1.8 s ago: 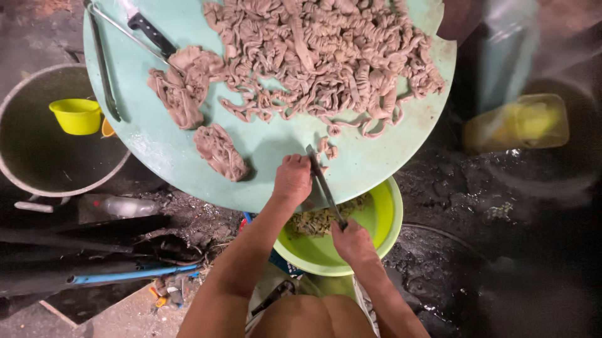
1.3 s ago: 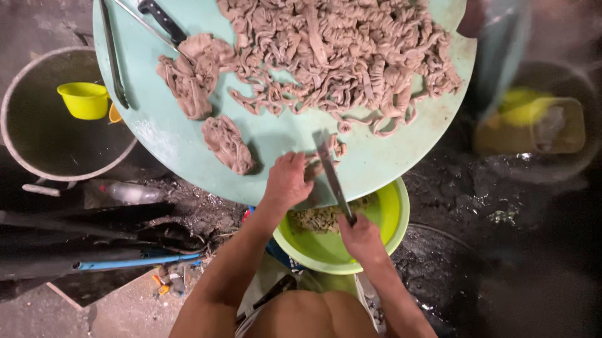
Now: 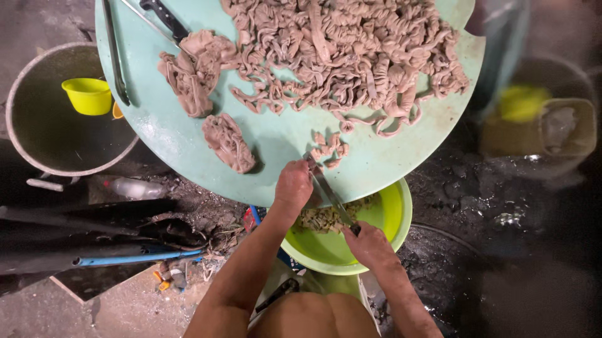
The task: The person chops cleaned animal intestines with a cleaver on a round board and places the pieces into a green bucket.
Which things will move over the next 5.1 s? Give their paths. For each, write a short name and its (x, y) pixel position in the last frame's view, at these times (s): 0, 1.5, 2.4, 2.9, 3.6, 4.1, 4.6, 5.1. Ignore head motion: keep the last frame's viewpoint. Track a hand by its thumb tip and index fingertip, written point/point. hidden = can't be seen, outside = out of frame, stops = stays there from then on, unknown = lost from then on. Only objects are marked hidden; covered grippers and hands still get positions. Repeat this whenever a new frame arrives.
steel cleaver: (331, 195) (358, 214) (361, 212) (353, 207) (366, 201) (336, 190) (320, 192) (321, 197)
thin intestine strip: (321, 43) (321, 43) (291, 100) (286, 224) (308, 155) (311, 162) (306, 168) (300, 173)
left hand: (308, 169)/(307, 168) (318, 161)/(320, 156) (303, 145)/(305, 147) (288, 226)/(283, 234) (303, 168)/(300, 172) (306, 175)/(310, 163) (301, 179)/(304, 173) (297, 186)/(294, 172)
right hand: (344, 228)/(355, 229) (374, 254)/(383, 257) (374, 251)/(380, 249) (369, 244)/(373, 246) (369, 240)/(372, 253) (341, 233)/(349, 237) (328, 222)/(340, 224) (331, 233)/(343, 235)

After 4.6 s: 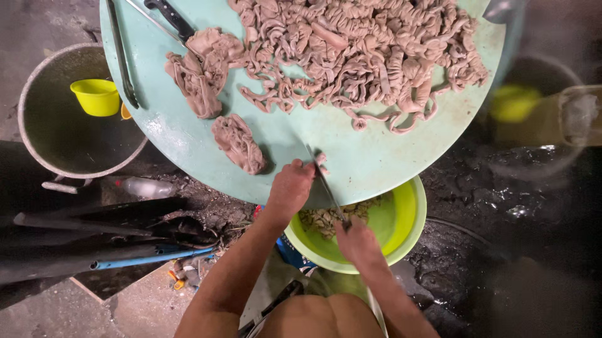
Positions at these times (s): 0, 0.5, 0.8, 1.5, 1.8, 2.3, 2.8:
steel cleaver: (328, 190) (330, 195) (311, 164) (302, 168) (316, 196) (311, 187) (382, 185)
thin intestine strip: (314, 167) (309, 172) (305, 171) (296, 175) (291, 177) hidden hidden
second batch of chopped intestine bits: (323, 163) (323, 163) (323, 163) (323, 163) (323, 163) (323, 163) (345, 180)
left hand: (309, 178)/(312, 171) (305, 185)/(302, 170) (302, 182)/(305, 175) (290, 189)/(292, 175) (291, 190)/(292, 176) (294, 177)/(293, 174) (352, 195)/(353, 183)
right hand: (338, 220)/(349, 222) (340, 233)/(353, 233) (322, 202)/(336, 204) (315, 209)/(327, 210) (330, 234)/(341, 232) (327, 225)/(337, 221) (385, 242)/(378, 225)

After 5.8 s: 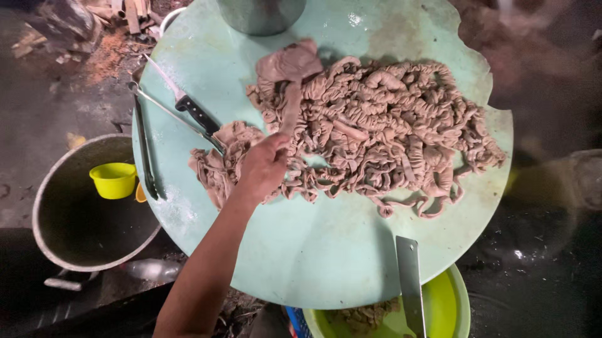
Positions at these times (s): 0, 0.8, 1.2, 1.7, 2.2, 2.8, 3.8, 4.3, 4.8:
steel cleaver: (411, 286) (401, 274) (401, 277) (372, 277) (355, 265) (411, 280) (367, 266) (360, 273) (352, 239)
long thick intestine section: hidden (276, 226) (282, 240) (279, 265) (275, 285) (286, 283) (279, 288) (275, 282) (277, 280)
smooth offal pouch with tail: (290, 64) (273, 59) hidden hidden hidden hidden hidden hidden hidden
left hand: (285, 153)/(288, 139) (286, 217)/(274, 208) (297, 184)/(290, 172) (341, 258)/(347, 251) (338, 262)/(345, 248) (362, 266)/(366, 261) (336, 250)/(336, 234) (340, 263)/(344, 247) (338, 261)/(344, 249)
right hand: (400, 321)/(409, 322) (410, 326)/(419, 331) (409, 328)/(418, 331) (385, 334)/outside (368, 313)/(380, 313) outside/(405, 335) (375, 319)/(383, 320) (373, 324)/(384, 322) (365, 288)/(374, 287)

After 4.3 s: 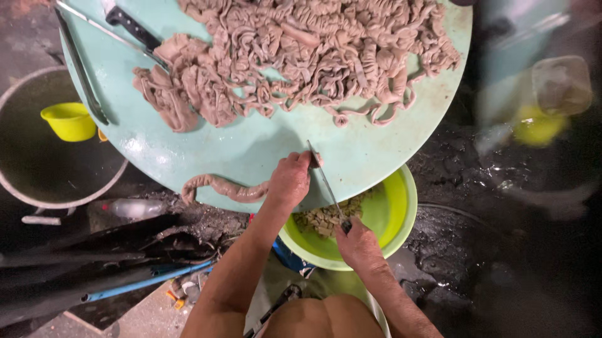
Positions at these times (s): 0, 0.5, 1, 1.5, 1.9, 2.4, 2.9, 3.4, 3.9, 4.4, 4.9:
steel cleaver: (326, 183) (320, 153) (324, 185) (325, 164) (325, 189) (323, 162) (314, 167) (320, 187) (304, 152) (320, 200) (312, 169)
left hand: (305, 173)/(308, 157) (303, 171)/(308, 159) (303, 169)/(307, 160) (303, 168)/(303, 157) (302, 168)/(304, 165) (305, 178)/(301, 157) (303, 177)/(305, 170) (300, 179)/(299, 171) (295, 179)/(296, 167) (296, 183)/(293, 174) (290, 187)/(287, 174)
right hand: (336, 225)/(348, 224) (331, 196)/(341, 197) (335, 227)/(347, 228) (332, 207)/(341, 208) (336, 229)/(348, 229) (333, 210)/(343, 207) (328, 210)/(340, 208) (334, 231)/(346, 228) (320, 197)/(331, 197) (335, 241)/(346, 242) (327, 217)/(337, 215)

